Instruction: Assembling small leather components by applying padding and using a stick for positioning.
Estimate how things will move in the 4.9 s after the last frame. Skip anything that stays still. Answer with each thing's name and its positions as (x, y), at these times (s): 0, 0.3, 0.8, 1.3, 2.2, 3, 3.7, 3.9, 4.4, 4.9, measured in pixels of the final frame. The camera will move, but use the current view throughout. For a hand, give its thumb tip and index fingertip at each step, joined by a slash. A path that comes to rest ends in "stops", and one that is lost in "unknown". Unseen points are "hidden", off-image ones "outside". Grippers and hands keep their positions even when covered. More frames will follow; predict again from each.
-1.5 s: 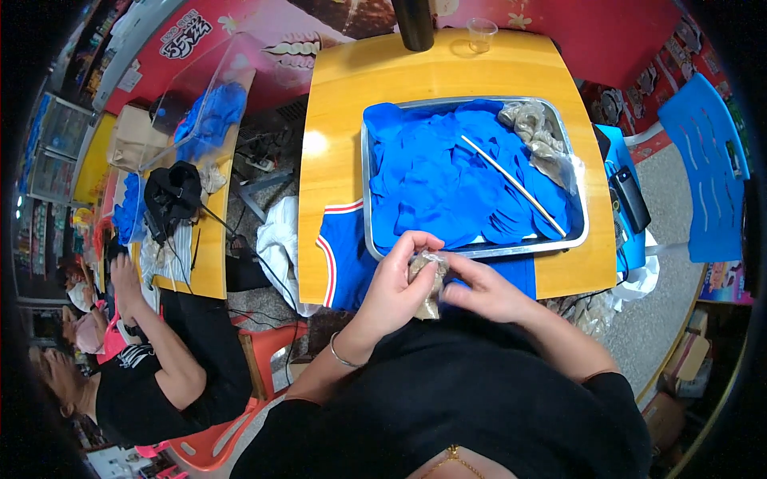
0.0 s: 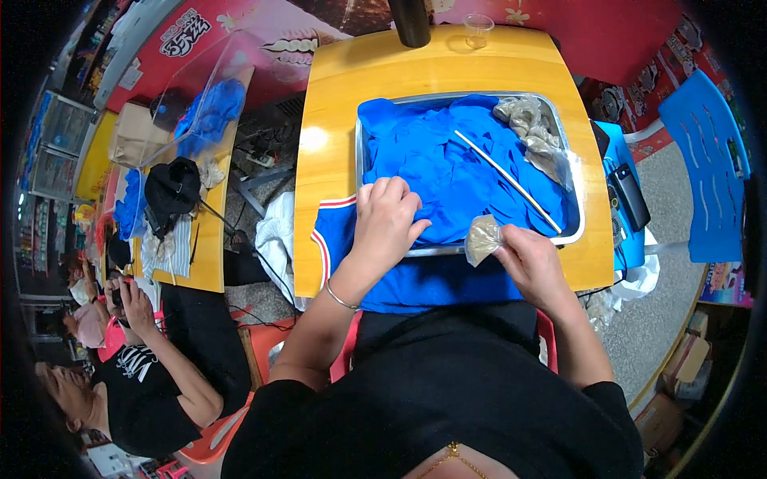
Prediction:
small clear plastic bag of beige material: (483, 239) (482, 246) (471, 266) (450, 279) (440, 272) (437, 264) stops
left hand: (427, 220)/(420, 202) (424, 246)/(425, 236) (439, 261)/(431, 248) (431, 256)/(428, 247) (428, 252)/(425, 248) (426, 252)/(424, 247) (431, 267)/(431, 251) (433, 268)/(431, 251) (433, 269)/(431, 253) (432, 255)/(426, 244)
right hand: (496, 250)/(506, 242) (498, 255)/(506, 245) (491, 276)/(492, 257) (471, 283)/(465, 267) (462, 274)/(455, 262) (457, 260)/(458, 252) (460, 260)/(462, 253) (460, 260)/(465, 253) (458, 259)/(466, 251) (445, 273)/(454, 252)

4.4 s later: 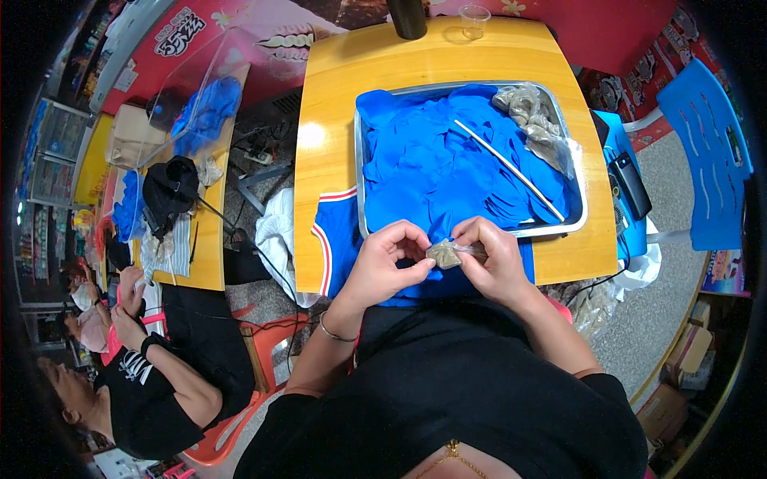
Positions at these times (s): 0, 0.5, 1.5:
small clear plastic bag of beige material: (446, 254) (445, 256) (463, 246)
left hand: (436, 261)/(433, 244) (433, 246)/(427, 236) (448, 251)/(443, 231)
right hand: (461, 250)/(468, 241) (447, 265)/(456, 243) (467, 249)/(475, 235)

